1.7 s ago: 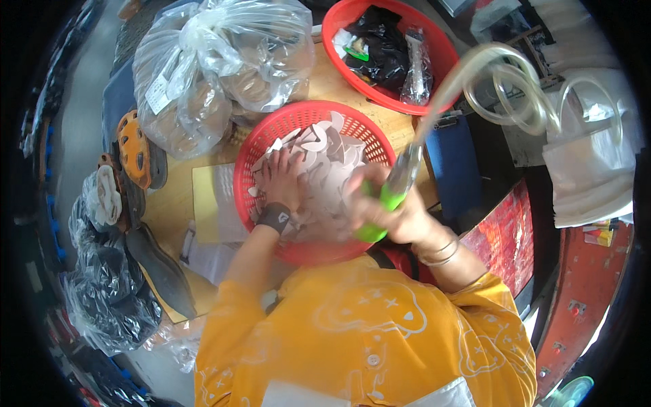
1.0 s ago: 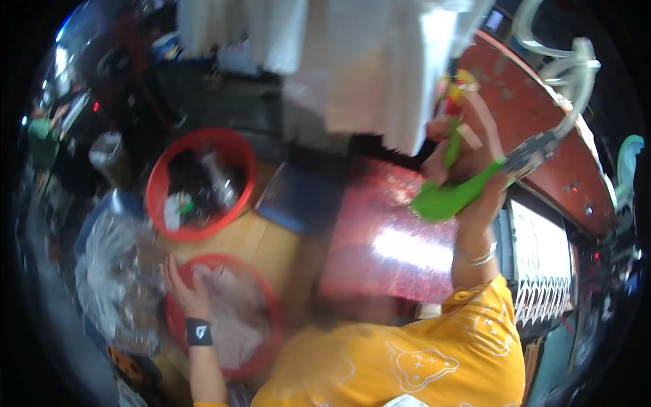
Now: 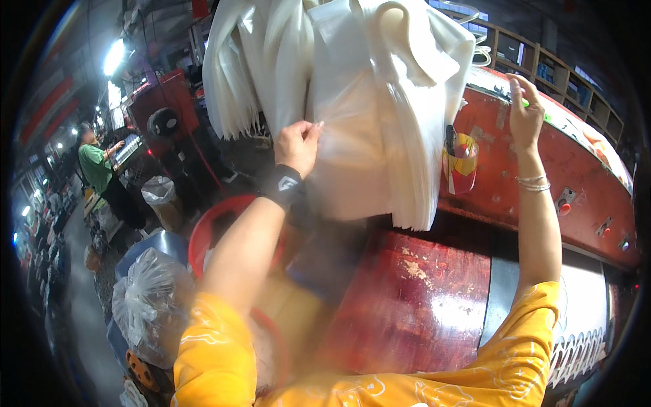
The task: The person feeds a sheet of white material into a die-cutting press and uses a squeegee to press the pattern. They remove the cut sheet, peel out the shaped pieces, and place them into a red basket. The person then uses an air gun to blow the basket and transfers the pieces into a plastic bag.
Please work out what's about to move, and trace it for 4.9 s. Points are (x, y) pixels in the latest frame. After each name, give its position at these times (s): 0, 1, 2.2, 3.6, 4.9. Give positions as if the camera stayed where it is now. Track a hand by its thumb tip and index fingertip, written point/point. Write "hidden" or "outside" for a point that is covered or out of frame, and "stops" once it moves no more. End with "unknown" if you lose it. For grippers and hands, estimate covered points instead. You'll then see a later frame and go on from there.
clear plastic bag: (344, 142) (162, 374) outside (229, 402) (117, 379)
left hand: (320, 123)/(312, 135) (159, 371)/(139, 358) (140, 402)/(113, 393) (197, 397)/(201, 397) unknown
right hand: (509, 79)/(506, 72) (141, 361)/(127, 337) (171, 390)/(175, 391) (202, 388)/(202, 387) (115, 346)/(104, 355)

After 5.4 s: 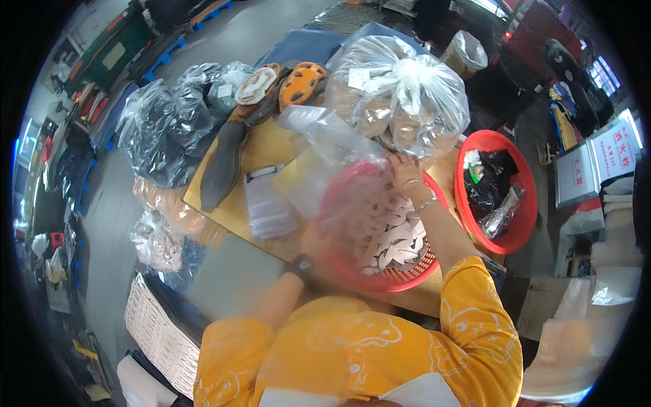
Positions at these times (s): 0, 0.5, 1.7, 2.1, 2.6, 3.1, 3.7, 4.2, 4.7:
red perforated basket: (381, 226) (347, 235) (370, 250) (367, 258) (356, 270) (417, 271) (416, 249) stops
clear plastic bag: (334, 168) (323, 174) (332, 191) (325, 196) (313, 194) (310, 197) (314, 196) (265, 135) (290, 181)
pile of pale cut pieces: (384, 230) (348, 239) (354, 246) (328, 227) (299, 203) (309, 204) (321, 204) (266, 135) (287, 169)
left hand: (331, 229)/(321, 211) (284, 224)/(275, 210) (292, 252)/(295, 257) (271, 250)/(289, 238) (262, 251)/(277, 238) (219, 194)/(231, 183) (237, 151)/(239, 132) (167, 66)/(182, 24) (354, 143)/(386, 122)
right hand: (396, 172)/(388, 154) (390, 151)/(386, 144) (428, 178)/(432, 182) (434, 184)/(438, 187) (434, 179)/(438, 177) (472, 235)/(471, 220) (365, 175)/(380, 159) (410, 97)/(397, 78) (373, 314)/(391, 300)

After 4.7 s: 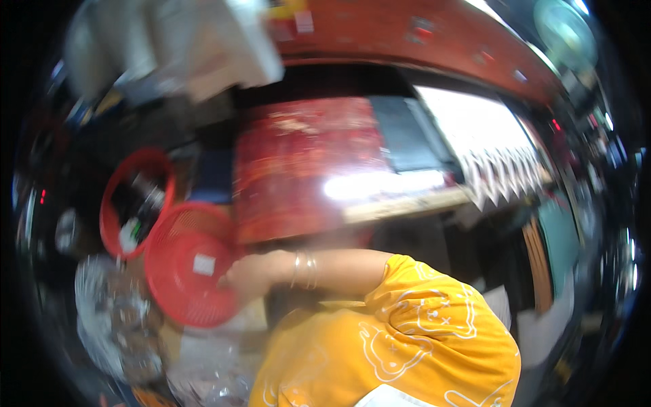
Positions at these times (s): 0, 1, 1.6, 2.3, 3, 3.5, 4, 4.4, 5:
white sheet with cut-out holes: (483, 142) (483, 142) (477, 141) (508, 168) (496, 193) (566, 208) (582, 226) (621, 223) (490, 174)
left hand: (122, 389)/(105, 372) (521, 195)/(523, 184) (522, 132)/(504, 123) (584, 213)/(588, 217) (533, 202)/(523, 186) (589, 258)/(600, 226) (593, 296)/(607, 278) (622, 223)/(628, 190) (486, 206)/(479, 199)
right hand: (240, 304)/(228, 288) (538, 249)/(536, 240) (537, 160)/(532, 162) (552, 204)/(541, 198) (543, 203)/(535, 200) (578, 237)/(576, 226) (586, 267)/(587, 262) (608, 201)/(610, 190) (540, 166)/(542, 159)

